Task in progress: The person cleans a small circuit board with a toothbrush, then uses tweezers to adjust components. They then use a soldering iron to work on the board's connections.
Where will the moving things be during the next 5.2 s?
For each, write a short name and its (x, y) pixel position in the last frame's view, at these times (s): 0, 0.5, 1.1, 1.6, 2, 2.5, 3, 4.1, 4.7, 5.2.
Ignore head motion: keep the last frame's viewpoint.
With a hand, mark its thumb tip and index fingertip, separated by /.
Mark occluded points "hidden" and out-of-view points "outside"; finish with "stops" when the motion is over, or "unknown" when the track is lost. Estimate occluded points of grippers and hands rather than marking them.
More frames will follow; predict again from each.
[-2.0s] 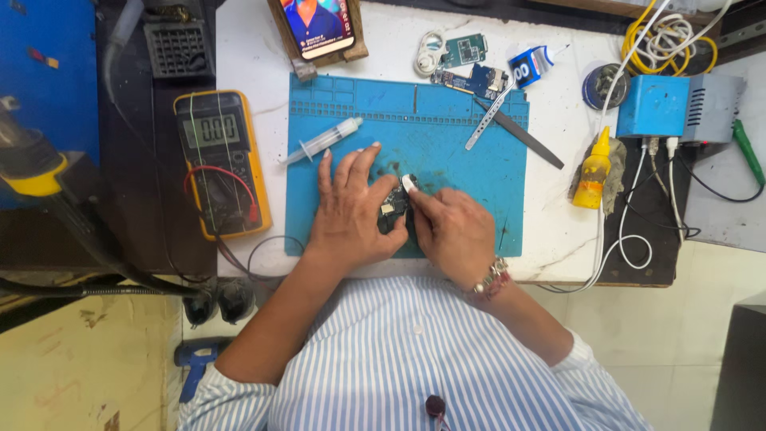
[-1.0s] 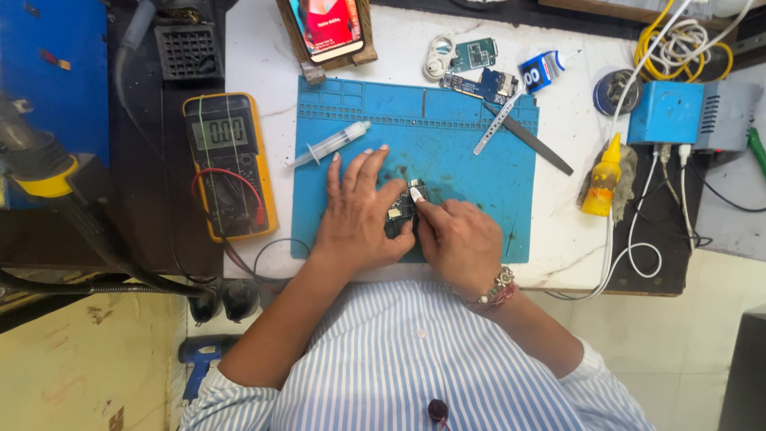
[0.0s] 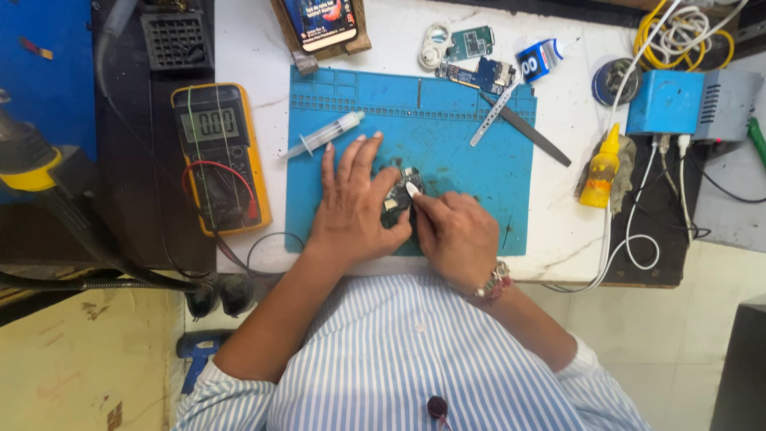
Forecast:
yellow and white toothbrush: (445, 229) (441, 219) (441, 216) (444, 226) (443, 222) (444, 226) (440, 217) (442, 218) (443, 226) (452, 244)
right hand: (418, 212)/(415, 197) (417, 205)/(414, 188) (416, 200)/(413, 183) (417, 209)/(413, 195) (415, 203)/(412, 193) (414, 208)/(412, 195) (414, 200)/(413, 189) (415, 199)/(414, 191) (415, 206)/(414, 198) (424, 225)/(425, 218)

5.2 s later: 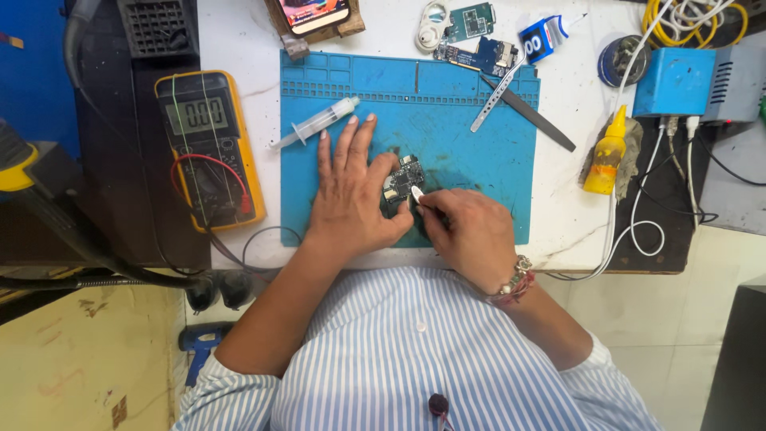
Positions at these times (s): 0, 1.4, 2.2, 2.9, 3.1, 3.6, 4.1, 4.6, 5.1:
yellow and white toothbrush: (452, 231) (475, 185) (460, 171) (465, 167) (466, 166) (460, 167) (462, 165) (471, 159) (469, 163)
right hand: (423, 212)/(424, 205) (450, 182)/(454, 173) (436, 177)/(430, 163) (423, 184)/(417, 174) (430, 184)/(419, 173) (426, 186)/(414, 176) (430, 185)/(416, 176) (438, 172)/(429, 162) (432, 173)/(427, 164)

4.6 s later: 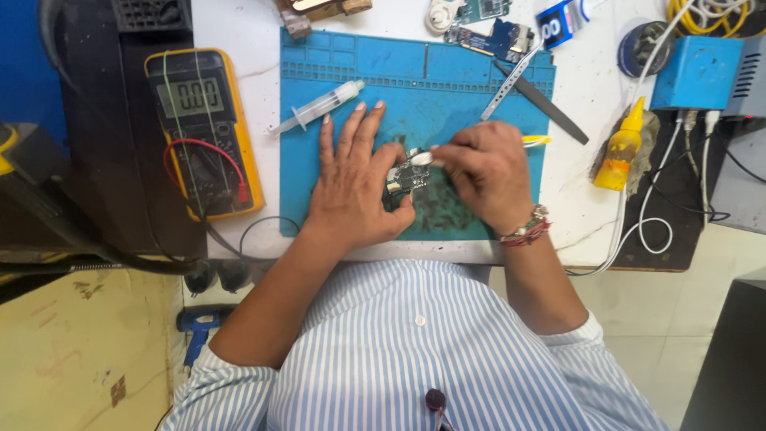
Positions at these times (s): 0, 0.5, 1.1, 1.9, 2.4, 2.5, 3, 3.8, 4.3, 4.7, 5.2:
yellow and white toothbrush: (481, 150) (479, 155) (475, 158) (471, 162) (467, 164) (476, 161) (474, 163) (468, 169) (467, 170) (474, 163) (473, 166)
right hand: (446, 163)/(437, 152) (439, 164)/(435, 154) (430, 169)/(428, 160) (431, 173)/(425, 164) (429, 177)/(420, 168) (433, 167)/(432, 159) (432, 166)/(430, 161) (429, 179)/(422, 172) (425, 181)/(420, 172) (435, 162)/(430, 158) (431, 168)/(427, 161)

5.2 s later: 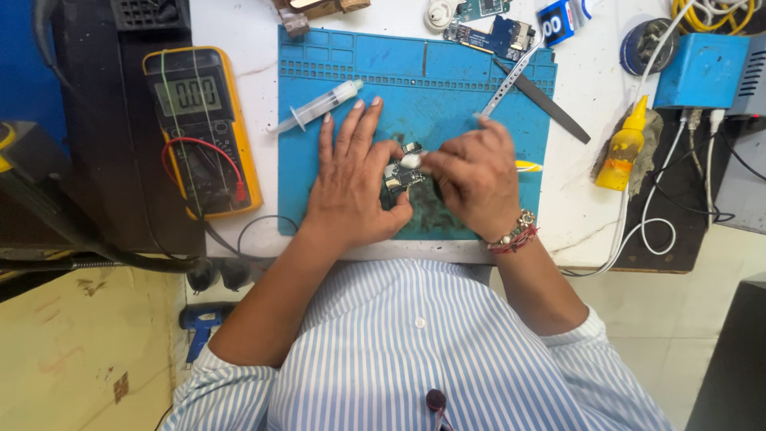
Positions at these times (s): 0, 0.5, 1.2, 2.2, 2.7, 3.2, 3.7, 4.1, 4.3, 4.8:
yellow and white toothbrush: (472, 164) (464, 170) (473, 160) (478, 161) (472, 160) (473, 153) (469, 181) (573, 127) (569, 130) (559, 136)
perforated metal tweezers: (506, 85) (506, 85) (506, 85) (506, 85) (506, 85) (506, 85) (506, 85) (506, 85) (503, 86) (562, 96)
right hand: (429, 167)/(425, 160) (424, 180)/(416, 173) (443, 173)/(426, 167) (443, 163)/(434, 159) (445, 172)/(426, 165) (445, 167)/(424, 161) (447, 194)/(423, 190) (552, 87)/(553, 74) (528, 82)/(522, 59) (531, 111)/(532, 105)

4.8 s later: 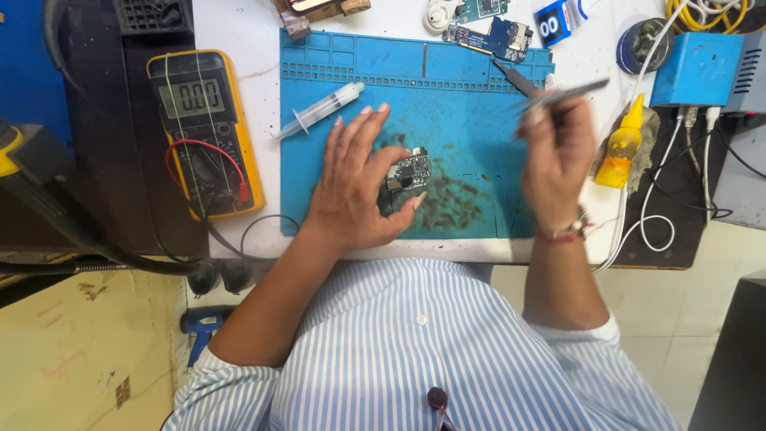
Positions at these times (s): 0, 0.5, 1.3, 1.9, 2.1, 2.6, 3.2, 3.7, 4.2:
perforated metal tweezers: (564, 95) (458, 175) (462, 192) (455, 196) (455, 196) (454, 199) (453, 199) (452, 199) (466, 183)
left hand: (414, 201)/(402, 154) (416, 209)/(413, 195) (413, 198)/(402, 159) stops
right hand: (532, 109)/(533, 104) (447, 187)/(436, 175) (441, 181)/(447, 172) (435, 184)/(441, 175) (434, 186)/(441, 175) (434, 187)/(439, 175) (432, 187)/(438, 177) (433, 187)/(439, 177) (447, 178)/(450, 164)

